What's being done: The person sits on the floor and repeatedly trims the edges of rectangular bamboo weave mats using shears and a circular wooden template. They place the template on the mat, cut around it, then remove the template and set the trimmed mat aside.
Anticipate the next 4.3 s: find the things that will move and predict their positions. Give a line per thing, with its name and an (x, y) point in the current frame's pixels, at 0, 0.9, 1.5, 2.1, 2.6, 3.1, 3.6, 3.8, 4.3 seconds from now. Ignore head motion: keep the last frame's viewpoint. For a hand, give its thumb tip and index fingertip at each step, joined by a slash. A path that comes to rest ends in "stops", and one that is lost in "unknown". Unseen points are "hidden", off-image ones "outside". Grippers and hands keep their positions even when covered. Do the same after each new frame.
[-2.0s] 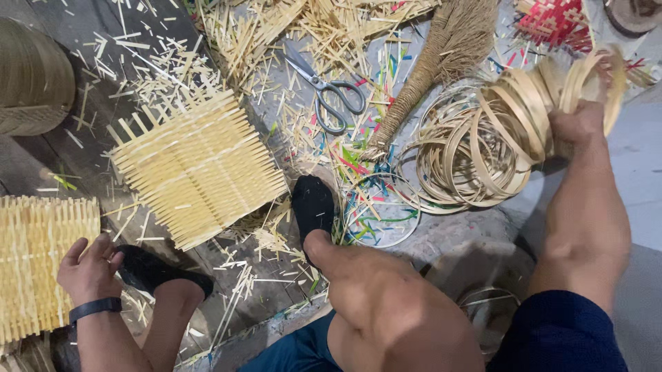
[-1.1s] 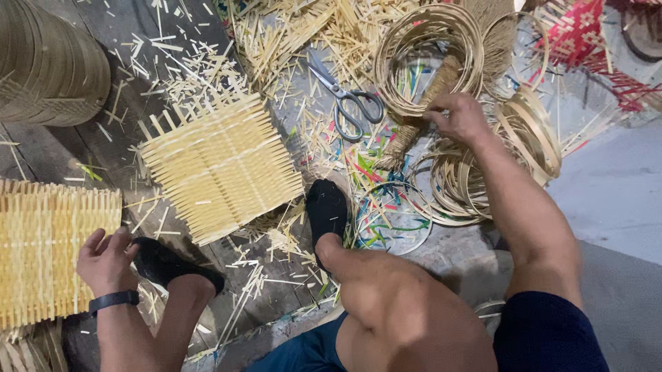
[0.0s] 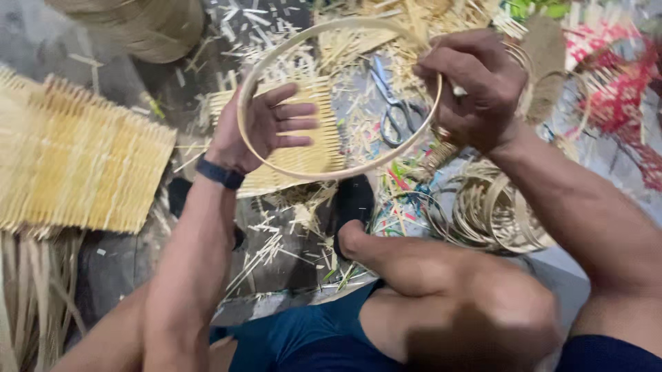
single bamboo hoop: (339, 98) (269, 158) (271, 140) (276, 144) (277, 146) (276, 145) (283, 141) stops
left hand: (263, 93)/(288, 89) (189, 117)/(197, 139) (224, 148)/(220, 139) (231, 150)/(224, 146) (233, 156)/(228, 152) (237, 141)/(227, 132) (262, 99)/(262, 97) (264, 96)/(264, 96) (264, 104)/(263, 100)
right hand: (432, 68)/(435, 64) (305, 92)/(306, 117) (315, 126)/(318, 118) (316, 131)/(320, 126) (318, 132)/(322, 128) (300, 152)/(304, 125) (284, 179)/(263, 153) (283, 176)/(261, 151) (272, 201)/(262, 157)

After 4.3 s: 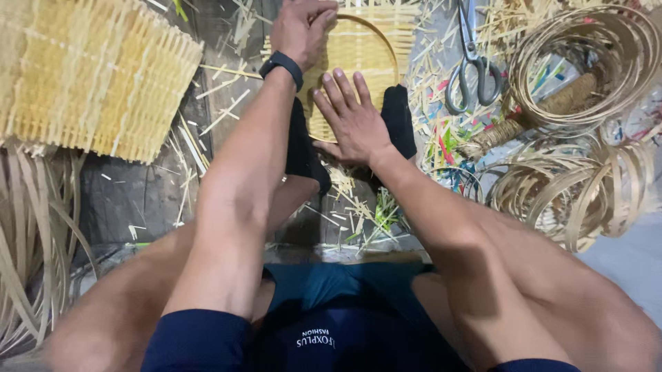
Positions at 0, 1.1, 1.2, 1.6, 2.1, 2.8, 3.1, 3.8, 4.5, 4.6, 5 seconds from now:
single bamboo hoop: (344, 79) (342, 80) (344, 79) (348, 81) (343, 77) (343, 103) (322, 112) (337, 85) (350, 91) stops
woven bamboo mat: (350, 67) (348, 64) (338, 79) (348, 79) (343, 76) (344, 98) (327, 110) (339, 82) (354, 89) stops
metal shears: (471, 58) (471, 58) (471, 58) (471, 58) (471, 58) (471, 58) (466, 70) (452, 89) (405, 77) stops
round wooden template with handle: hidden hidden hidden hidden hidden (345, 98) (322, 112) (337, 85) (351, 92) stops
left hand: (330, 15)/(329, 8) (329, 15)/(332, 6) (330, 17)/(332, 11) (337, 9)/(327, 24) outside/(326, 11) (334, 130)/(343, 119) (326, 161)/(305, 122) (351, 112)/(356, 62) (385, 111)/(348, 62) (387, 106)/(350, 63) (379, 121)/(372, 72)
right hand: (316, 148)/(314, 92) (321, 118)/(316, 82) (340, 70)/(337, 49) (364, 7)/(365, 26) (376, 9)/(380, 45) (519, 91)/(523, 97) (455, 109)/(480, 91) (435, 111)/(455, 116) (415, 100)/(438, 78) (418, 97)/(438, 77) (431, 88)/(448, 73)

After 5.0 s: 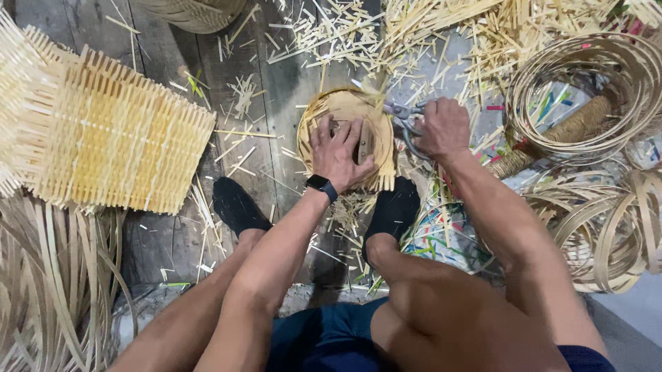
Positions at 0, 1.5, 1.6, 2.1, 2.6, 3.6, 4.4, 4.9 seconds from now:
metal shears: (398, 114) (412, 110) (402, 109) (400, 109) (396, 108) (407, 112) (400, 113) (453, 97)
left hand: (371, 160)/(360, 119) (368, 167)/(351, 113) (370, 168)/(356, 112) (354, 178)/(372, 125) (366, 160)/(362, 122) (369, 160)/(349, 111) (355, 183)/(373, 134) (341, 102)/(332, 92)
right hand: (423, 126)/(437, 112) (427, 120)/(440, 104) (425, 123)/(441, 103) (423, 125)/(439, 105) (417, 124)/(429, 103) (419, 123)/(438, 108) (415, 128)/(432, 110) (438, 127)/(476, 102)

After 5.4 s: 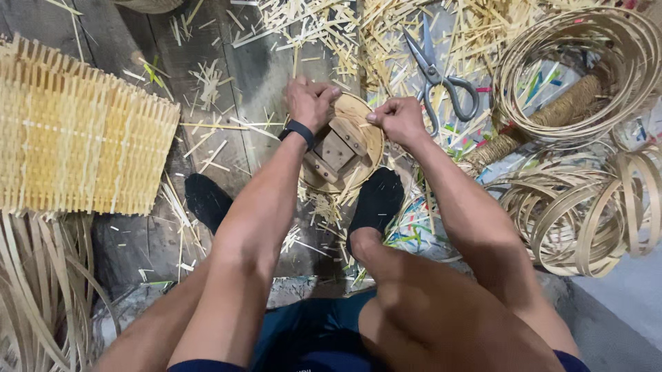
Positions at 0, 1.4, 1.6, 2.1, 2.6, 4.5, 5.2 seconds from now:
single bamboo hoop: (334, 142) (323, 138) (326, 135) (325, 132) (311, 133) hidden hidden
round wooden template with handle: (335, 144) (323, 139) (326, 136) (335, 143) (369, 149) (366, 139) (310, 117)
left hand: (338, 93)/(331, 91) (302, 174)/(311, 168) (306, 172)/(314, 168) (302, 151)/(298, 133) (258, 107)/(269, 123) unknown
right hand: (369, 116)/(376, 119) (364, 158)/(360, 160) (363, 157)/(362, 160) (328, 168)/(359, 123) (394, 167)/(380, 129) (394, 154)/(377, 124) (361, 132)/(350, 140)

